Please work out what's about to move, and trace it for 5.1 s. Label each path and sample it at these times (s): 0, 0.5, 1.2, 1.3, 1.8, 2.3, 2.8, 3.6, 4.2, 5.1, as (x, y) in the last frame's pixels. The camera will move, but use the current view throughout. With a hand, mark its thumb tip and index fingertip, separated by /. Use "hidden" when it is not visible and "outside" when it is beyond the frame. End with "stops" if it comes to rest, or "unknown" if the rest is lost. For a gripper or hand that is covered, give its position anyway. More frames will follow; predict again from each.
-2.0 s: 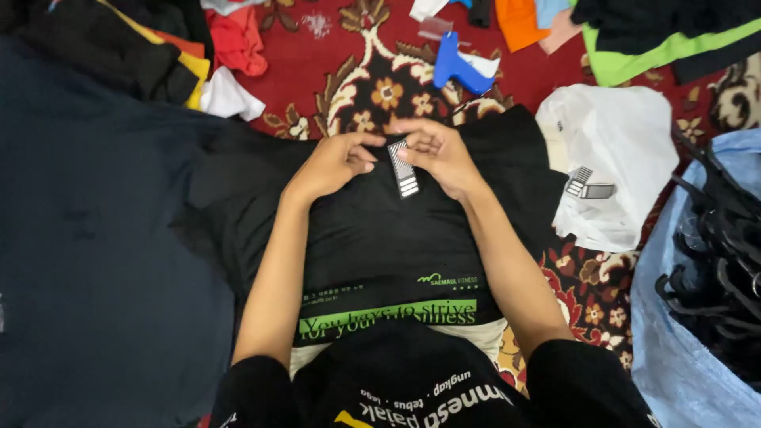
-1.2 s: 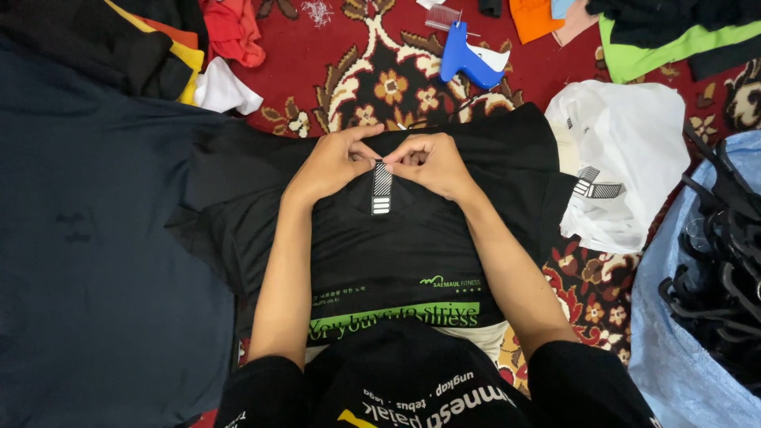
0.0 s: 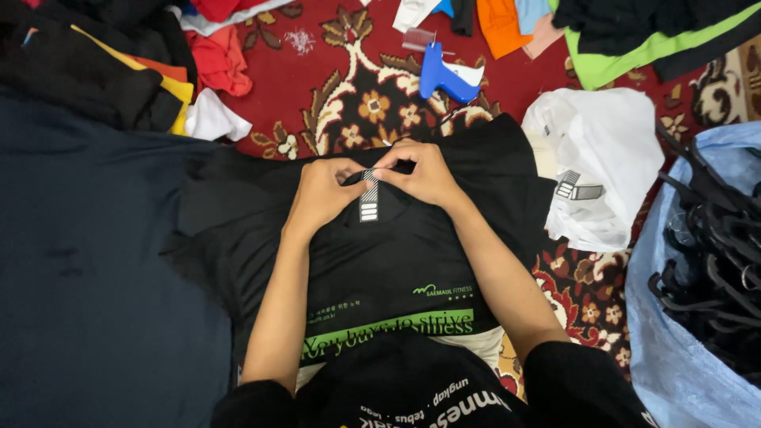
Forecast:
black-and-white striped hang tag: (370, 195) (370, 201) (370, 199) (371, 200) (369, 200) (369, 206) (372, 213) (378, 210) (382, 208) (380, 202)
blue tagging gun: (447, 77) (436, 79) (430, 154) (430, 185) (417, 203) (406, 215) (400, 222) (409, 218) (411, 221) (411, 214)
left hand: (366, 190)/(366, 176) (364, 194)/(361, 178) (366, 188)/(366, 176) (367, 187)/(366, 176) (365, 189)/(364, 177) (368, 196)/(366, 189) (370, 207)/(366, 204) (372, 201)/(370, 187) (371, 201)/(374, 192) (377, 195)/(374, 188)
right hand: (378, 176)/(377, 169) (438, 112)/(451, 55) (411, 156)/(404, 135) (420, 180)/(401, 174) (403, 201)/(394, 201) (388, 217)/(388, 202) (383, 219)/(388, 213) (388, 217)/(397, 220) (387, 219)/(395, 221) (384, 212)/(391, 221)

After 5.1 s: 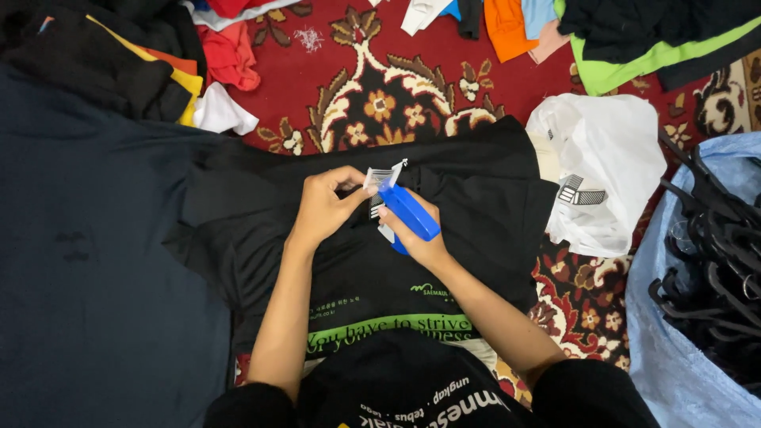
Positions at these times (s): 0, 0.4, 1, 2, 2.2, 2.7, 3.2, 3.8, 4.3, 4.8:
black-and-white striped hang tag: (376, 200) (366, 189) (363, 190) (363, 197) (362, 198) (381, 195) (380, 202) (374, 201) (370, 205) (374, 216)
blue tagging gun: (407, 214) (410, 220) (471, 149) (456, 64) stops
left hand: (373, 193)/(370, 186) (358, 172)/(357, 169) (359, 171)/(358, 167) (362, 180)/(369, 151) (363, 181)/(368, 151) (369, 184)/(373, 162) (363, 167)/(368, 156) (354, 163)/(365, 148) (358, 164)/(364, 155) (218, 266)/(196, 245)
right hand: (379, 210)/(387, 219) (385, 215)/(390, 219) (434, 147)/(454, 131) (396, 143)/(395, 121) (379, 192)/(376, 158) (385, 178)/(384, 152) (381, 184)/(380, 158) (370, 207)/(369, 144) (378, 184)/(373, 151) (522, 206)/(529, 184)

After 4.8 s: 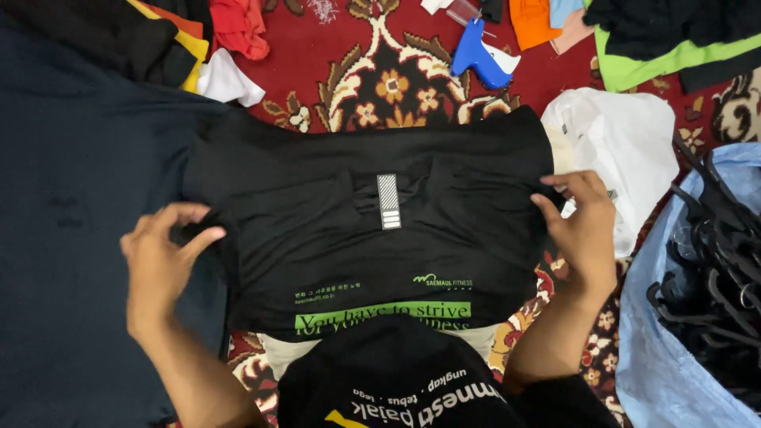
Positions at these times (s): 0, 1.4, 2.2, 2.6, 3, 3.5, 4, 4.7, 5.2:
black T-shirt with green slogan: (380, 247) (389, 211) (388, 197) (380, 198) (366, 222) (175, 267) (133, 349) outside (64, 248)
black-and-white striped hang tag: (389, 201) (407, 127) (389, 104) (370, 111) (333, 144) (219, 237) (102, 332) hidden hidden
left hand: (227, 238)/(206, 216) (216, 215)/(206, 216) (235, 256)/(226, 265) (217, 252)/(219, 244) (198, 302)/(204, 276) outside outside outside (133, 376)/(137, 390)
right hand: (536, 204)/(545, 182) (572, 227)/(580, 228) (539, 240)/(552, 259) (545, 220)/(543, 225) (563, 210)/(561, 198) (385, 84)/(373, 62) (163, 125)/(189, 130) outside (112, 85)/(123, 41)

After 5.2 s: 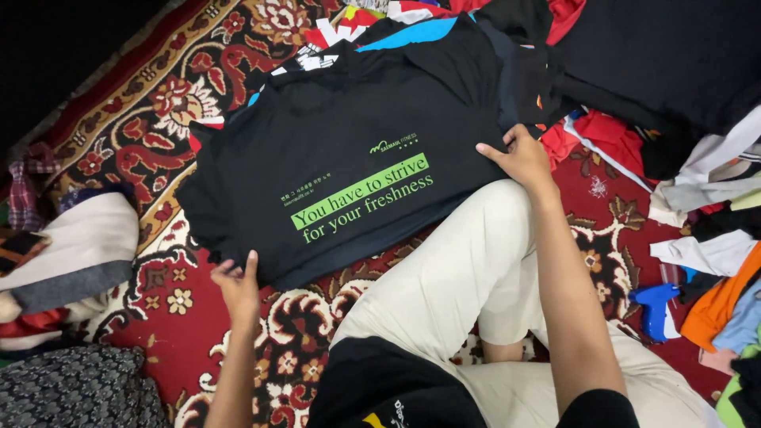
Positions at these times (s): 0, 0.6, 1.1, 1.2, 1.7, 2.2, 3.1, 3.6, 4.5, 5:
black T-shirt with green slogan: (347, 166) (324, 92) (325, 84) (347, 136) (351, 151) (355, 175) (389, 99) stops
black-and-white striped hang tag: hidden hidden hidden (282, 24) (324, 96) (330, 107) (330, 107) (330, 107) (330, 107) hidden
left hand: (252, 256)/(229, 264) (148, 123)/(169, 120) (116, 158)/(128, 154) (181, 215)/(179, 225) (179, 255)/(201, 260) (224, 271)/(225, 276) (273, 207)/(241, 185) (311, 172)/(273, 144) (563, 236)/(580, 237) (607, 281)/(620, 295)
right hand: (481, 152)/(505, 146) (502, 25)/(486, 36) (540, 3)/(534, 29) (511, 72)/(524, 70) (515, 93)/(512, 90) (492, 126)/(518, 119) (490, 126)/(492, 82) (461, 135)/(464, 97) (564, 278)/(561, 267) (689, 357)/(704, 358)

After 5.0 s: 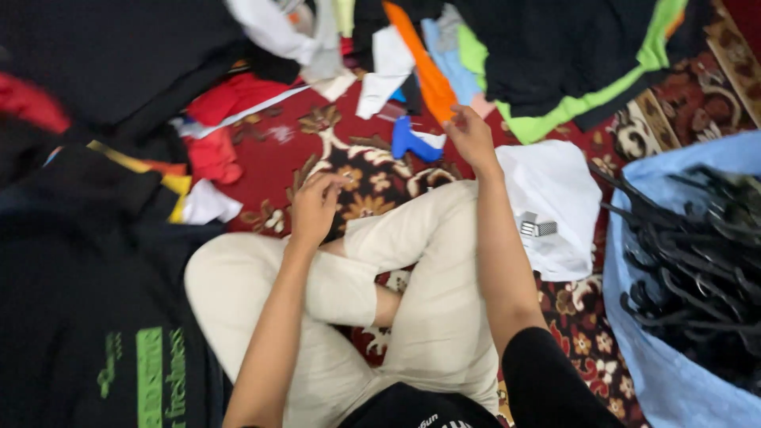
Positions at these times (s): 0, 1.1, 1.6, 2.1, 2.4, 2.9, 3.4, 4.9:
black V-neck shirt with YG label: (559, 48) (563, 19) (569, 16) (551, 31) (477, 65) (472, 97) (441, 224) outside
left hand: (334, 188)/(349, 185) (450, 149)/(467, 148) (454, 147)/(470, 145) (426, 66)/(432, 82) (406, 117)/(404, 110) (341, 103)/(404, 89) (226, 166)/(248, 138) (263, 400)/(243, 415)
right hand: (445, 124)/(451, 110) (480, 108)/(486, 87) (505, 95)/(514, 83) (458, 146)/(446, 130) (472, 102)/(470, 117) (455, 91)/(427, 96) (504, 125)/(518, 130) (474, 334)/(497, 326)

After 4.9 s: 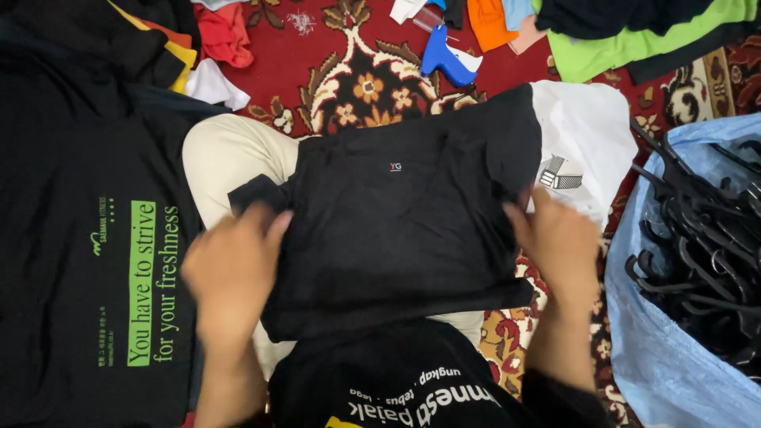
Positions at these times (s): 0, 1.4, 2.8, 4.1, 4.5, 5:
left hand: (289, 217)/(264, 231) (327, 112)/(326, 122) (393, 143)/(397, 122) (408, 180)/(410, 169) (408, 185)/(410, 171) (285, 177)/(274, 158)
right hand: (508, 210)/(534, 207) (480, 113)/(490, 120) (413, 161)/(414, 162) (425, 149)/(433, 176) (440, 129)/(427, 172) (482, 144)/(491, 147)

